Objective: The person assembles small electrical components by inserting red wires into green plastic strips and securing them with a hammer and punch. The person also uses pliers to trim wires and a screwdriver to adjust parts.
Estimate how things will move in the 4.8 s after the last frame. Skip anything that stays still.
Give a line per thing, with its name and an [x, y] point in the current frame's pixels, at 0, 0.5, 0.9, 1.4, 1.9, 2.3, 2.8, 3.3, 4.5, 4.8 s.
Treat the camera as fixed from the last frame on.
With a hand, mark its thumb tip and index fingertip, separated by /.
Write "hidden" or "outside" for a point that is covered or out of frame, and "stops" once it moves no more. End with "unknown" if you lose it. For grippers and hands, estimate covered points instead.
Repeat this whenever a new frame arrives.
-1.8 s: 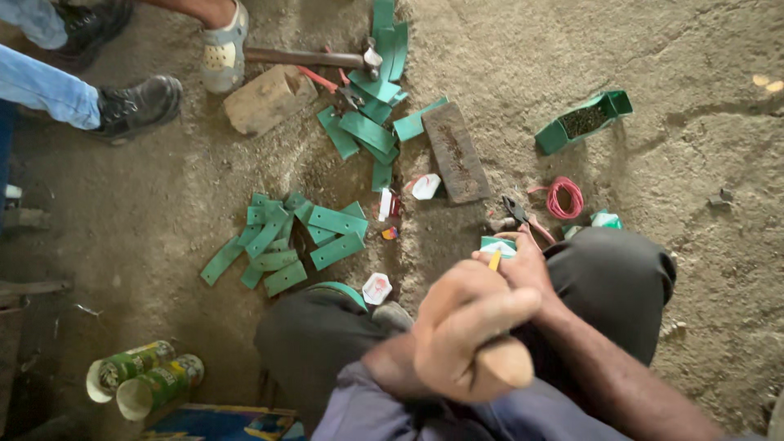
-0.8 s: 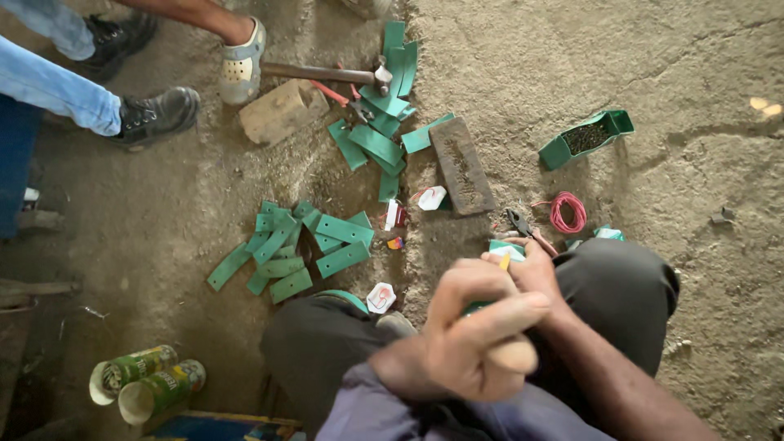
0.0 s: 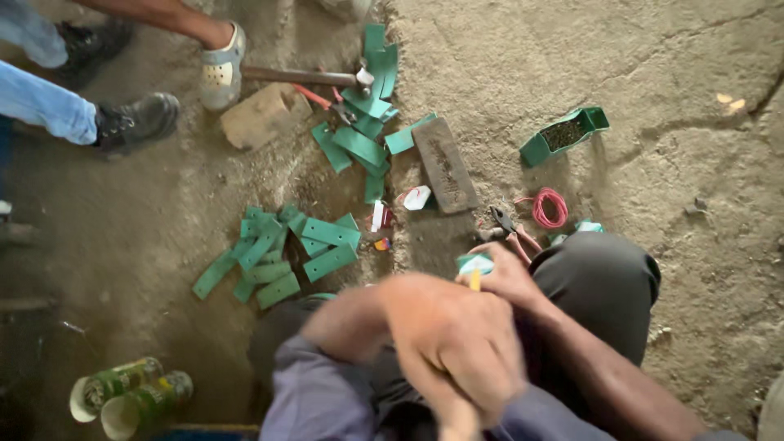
screwdriver with yellow shaft and green handle: [474, 283] [484, 296] [488, 286] [468, 300] [481, 298] [502, 259] [507, 258] [501, 273] [488, 290] [500, 303]
green and white lamp mounted on a green strip: [475, 266] [499, 262] [494, 257] [502, 260] [505, 253] [517, 244] [510, 247] [508, 251] [520, 252] [524, 254]
left hand: [453, 424]/[481, 400] [449, 432]/[461, 387] [554, 369]/[564, 333] [493, 364]/[495, 334] [542, 433]/[561, 352] [482, 408]/[516, 356] [520, 404]/[560, 355] [496, 425]/[521, 399] [545, 401]/[555, 336] [483, 407]/[500, 391]
right hand: [461, 281]/[472, 253] [472, 273]/[493, 247] [473, 265]/[499, 242] [480, 262]/[505, 241] [483, 255]/[507, 234] [492, 247]/[513, 229] [486, 253]/[509, 232] [486, 262]/[504, 239] [497, 256]/[523, 237] [498, 259]/[525, 236]

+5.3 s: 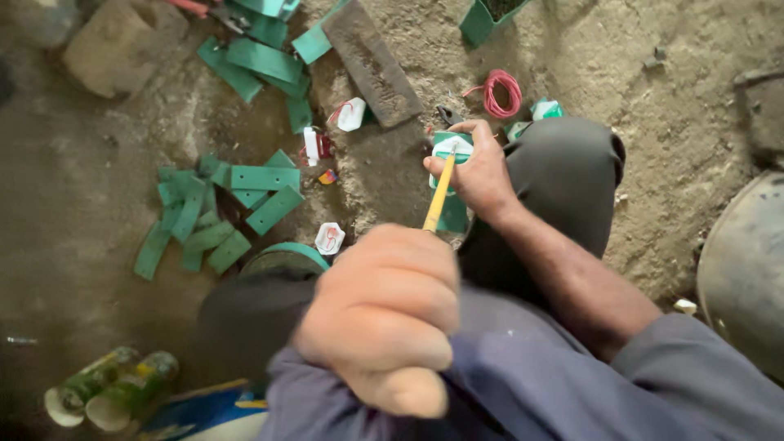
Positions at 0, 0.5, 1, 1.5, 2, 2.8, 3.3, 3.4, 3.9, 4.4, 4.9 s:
screwdriver with yellow shaft and green handle: [432, 218] [294, 143] [325, 211] stops
green and white lamp mounted on a green strip: [451, 153] [396, 104] [373, 116] [384, 94] [383, 101] [367, 68] [369, 62] [369, 64] [368, 48] [363, 52] [368, 56]
pliers with pink handles: [454, 120] [454, 120] [454, 120] [454, 120] [454, 120] [438, 124] [451, 127] [440, 123] [376, 91] [362, 84] [364, 83]
left hand: [457, 423]/[452, 353] [174, 95]/[213, 115] [359, 117]/[354, 110] [384, 94]/[381, 77] [371, 97]/[374, 83] [355, 60]/[352, 58] [358, 55]/[364, 52] [359, 56]/[365, 53] [377, 57]/[382, 57] [378, 61]/[384, 61] [378, 63]/[386, 65]
right hand: [426, 166]/[451, 137] [396, 127]/[395, 82] [380, 111]/[351, 91] [397, 97]/[376, 73] [392, 87]/[382, 79] [460, 154]/[474, 126] [463, 155]/[464, 155] [454, 152]/[448, 146] [425, 126]/[415, 109] [425, 111]/[409, 78] [425, 109]/[398, 76]

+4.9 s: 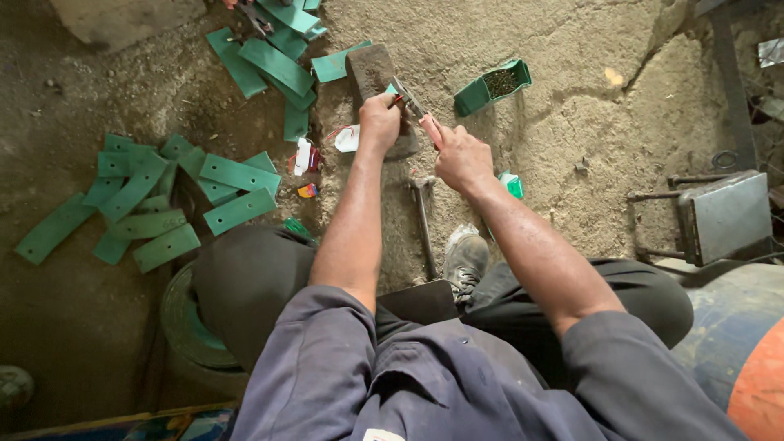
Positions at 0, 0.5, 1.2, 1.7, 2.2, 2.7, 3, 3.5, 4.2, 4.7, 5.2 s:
green and white lamp mounted on a green strip: [391, 92] [407, 117] [416, 112] [420, 124] [420, 119] [428, 108] [423, 111] [458, 149] [529, 167] [535, 160] [538, 158]
pliers with pink handles: [423, 118] [419, 125] [451, 123] [435, 118] [435, 116] [438, 123] [472, 157] [449, 218] stops
green plastic strip with holes: [240, 211] [240, 211] [240, 211] [240, 211] [240, 211] [240, 211] [240, 211] [240, 211] [240, 211] [240, 211] [227, 236]
left hand: [399, 101]/[405, 104] [391, 94]/[395, 104] [399, 90]/[400, 88] [409, 105]/[416, 108] [404, 99]/[406, 104] [394, 88]/[399, 102] [407, 97]/[411, 104] [463, 129]/[463, 136] [298, 79]/[301, 73] [235, 143]/[224, 144] [240, 187]/[236, 189]
right hand: [445, 152]/[425, 117] [432, 162]/[421, 152] [449, 167]/[436, 152] [452, 154]/[430, 117] [453, 150]/[432, 117] [453, 152]/[438, 126] [456, 181]/[452, 177] [440, 173]/[457, 133] [518, 185]/[538, 165] [515, 145]/[530, 116] [458, 68]/[453, 71]

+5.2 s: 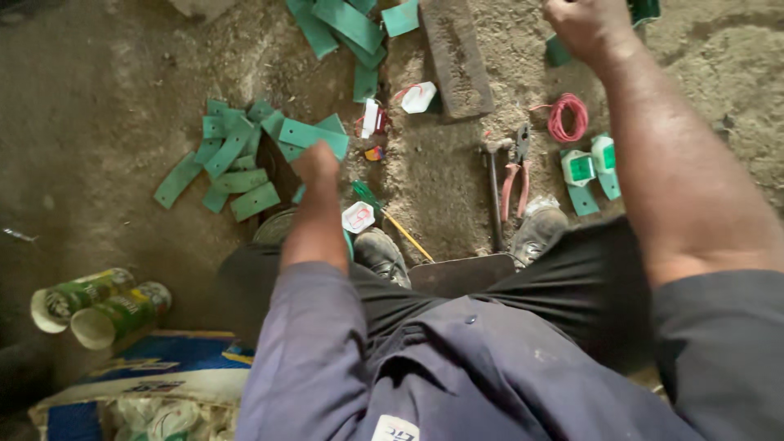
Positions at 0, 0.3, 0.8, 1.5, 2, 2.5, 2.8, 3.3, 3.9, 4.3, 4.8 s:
green plastic strip with holes: [303, 191] [422, 97] [474, 90] [472, 160] stops
red and white hexagonal lamp: [374, 119] [374, 119] [374, 119] [390, 85] [443, 75] [434, 92] [426, 90] [432, 70] [456, 51] [430, 73] [435, 81]
left hand: [325, 147]/[322, 149] [410, 82]/[392, 73] [360, 104]/[348, 80] [383, 71]/[377, 51] [395, 78]/[400, 63] [435, 78]/[435, 54] [427, 66]/[426, 45] [406, 51]/[396, 32] [397, 38]/[381, 29] [421, 53]/[415, 53] [425, 68]/[432, 53]
right hand: [553, 7]/[547, 11] [480, 98]/[473, 101] [474, 111]/[466, 117] [443, 85]/[462, 37] [469, 84]/[431, 33] [448, 94]/[418, 49] [421, 112]/[409, 44] [412, 110]/[424, 26] [428, 89]/[446, 12] [407, 113]/[419, 26] [430, 93]/[416, 42]

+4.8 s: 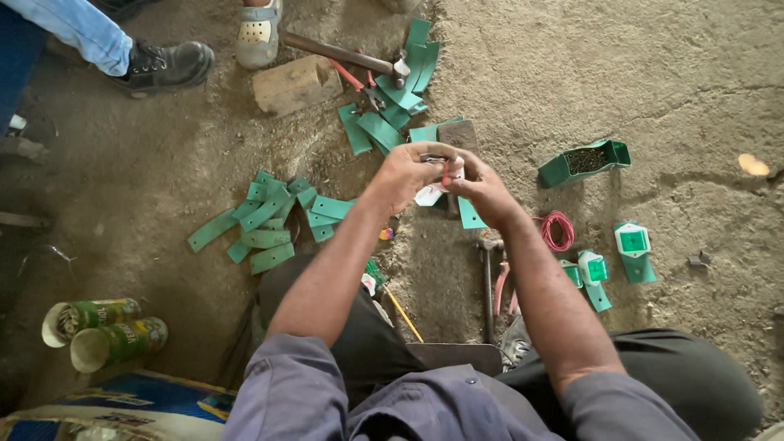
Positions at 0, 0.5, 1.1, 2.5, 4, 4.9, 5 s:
green plastic strip with holes: [470, 212] [470, 212] [470, 212] [458, 183] [424, 172] [437, 172] [430, 177]
red and white hexagonal lamp: [451, 172] [432, 192] [437, 198] hidden [397, 155] [405, 161] [400, 162]
left hand: [445, 165]/[451, 157] [441, 167]/[440, 167] [450, 177]/[447, 170] [456, 179]/[452, 179] [444, 156]/[437, 154] stops
right hand: [446, 182]/[441, 151] [446, 172]/[445, 160] [453, 165]/[452, 158] [464, 196]/[466, 187] [445, 177]/[445, 151] stops

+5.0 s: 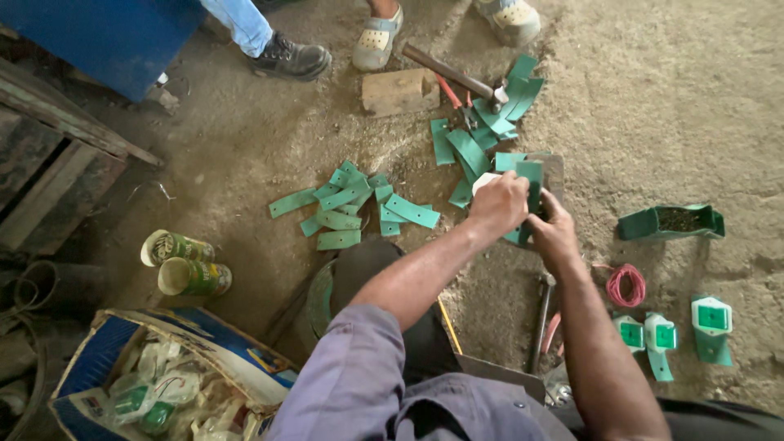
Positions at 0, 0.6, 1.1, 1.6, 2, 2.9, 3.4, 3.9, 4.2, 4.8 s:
green plastic strip with holes: [528, 197] [529, 198] [532, 209] [578, 233] [560, 237] [543, 245] [538, 239] [543, 244] stops
red and white hexagonal lamp: [485, 184] [505, 221] [513, 225] [561, 243] [566, 217] stops
left hand: [527, 191]/[522, 191] [522, 197]/[527, 189] [531, 213]/[534, 197] [555, 217]/[569, 216] [577, 236]/[574, 203] [573, 228]/[570, 198] [568, 221]/[571, 201] [576, 222]/[579, 199] [575, 225]/[578, 200] [574, 218]/[575, 198]
right hand: [526, 211]/[532, 187] [548, 207]/[539, 188] [553, 202]/[549, 202] [600, 223]/[597, 216] [599, 231]/[588, 226] [551, 238]/[590, 193] [542, 247]/[596, 197] [546, 241]/[601, 194] stops

